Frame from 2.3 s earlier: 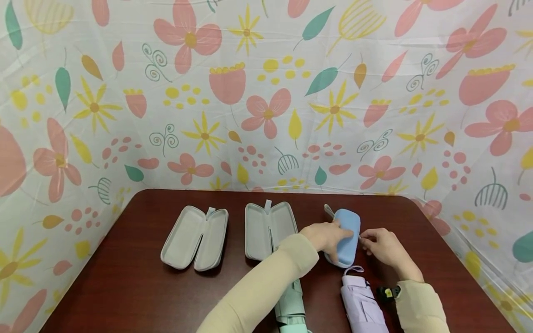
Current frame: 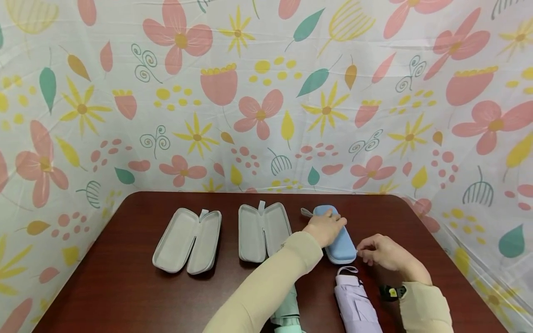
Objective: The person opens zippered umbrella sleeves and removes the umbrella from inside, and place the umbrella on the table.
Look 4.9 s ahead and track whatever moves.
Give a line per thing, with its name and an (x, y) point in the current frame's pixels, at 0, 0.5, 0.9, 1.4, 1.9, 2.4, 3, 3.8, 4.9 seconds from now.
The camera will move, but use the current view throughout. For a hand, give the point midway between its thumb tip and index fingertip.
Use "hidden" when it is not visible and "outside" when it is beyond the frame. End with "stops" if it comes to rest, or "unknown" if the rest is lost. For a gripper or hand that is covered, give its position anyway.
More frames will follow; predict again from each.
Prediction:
left hand: (348, 230) (343, 227) (340, 227) (335, 227) (333, 232) (333, 232) (335, 233) stops
right hand: (366, 255) (370, 249) (374, 247) (375, 247) (377, 247) (379, 248) (378, 250) (372, 248) (363, 245)

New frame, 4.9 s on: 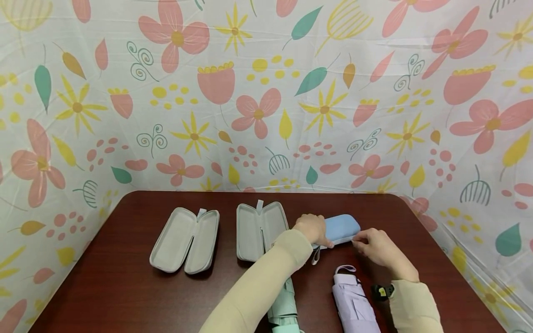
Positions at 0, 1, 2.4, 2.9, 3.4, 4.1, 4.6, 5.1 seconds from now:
left hand: (334, 236) (335, 240) (335, 243) (336, 242) (335, 242) (336, 242) (330, 242) (322, 235)
right hand: (361, 244) (351, 246) (352, 248) (350, 251) (354, 238) (348, 221) (347, 221) (350, 228)

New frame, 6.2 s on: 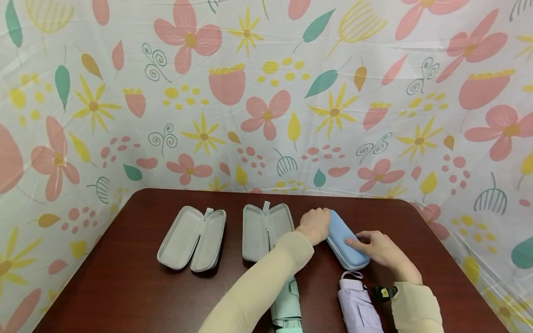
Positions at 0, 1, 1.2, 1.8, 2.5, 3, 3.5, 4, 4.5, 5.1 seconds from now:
light blue zippered umbrella case: (344, 240) (340, 239) (340, 239) (340, 239) (338, 238) (336, 237) (332, 235) (328, 236) stops
left hand: (334, 221) (357, 232) (357, 229) (355, 226) (353, 225) (346, 218) (341, 219) (328, 214) (322, 206) (318, 208)

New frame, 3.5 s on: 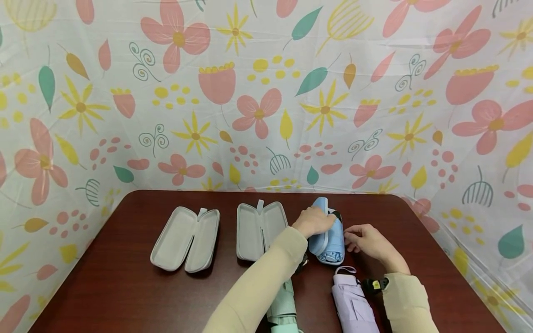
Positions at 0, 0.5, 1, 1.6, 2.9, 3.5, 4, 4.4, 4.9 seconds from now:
left hand: (334, 215) (321, 211) (315, 203) (311, 205) (306, 216) stops

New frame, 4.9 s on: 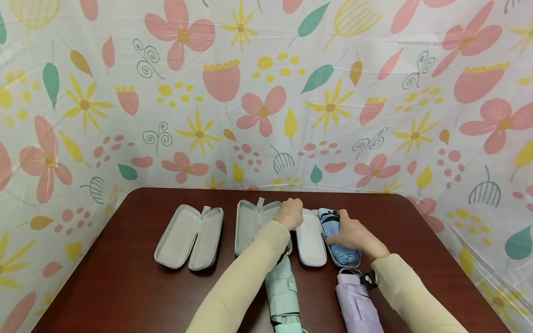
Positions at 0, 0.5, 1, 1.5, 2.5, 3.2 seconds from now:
blue folded umbrella: (340, 237) (344, 227) (361, 223) (374, 226) (377, 231) (377, 232)
right hand: (342, 226) (347, 218) (365, 214) (377, 216) (381, 222) (379, 221)

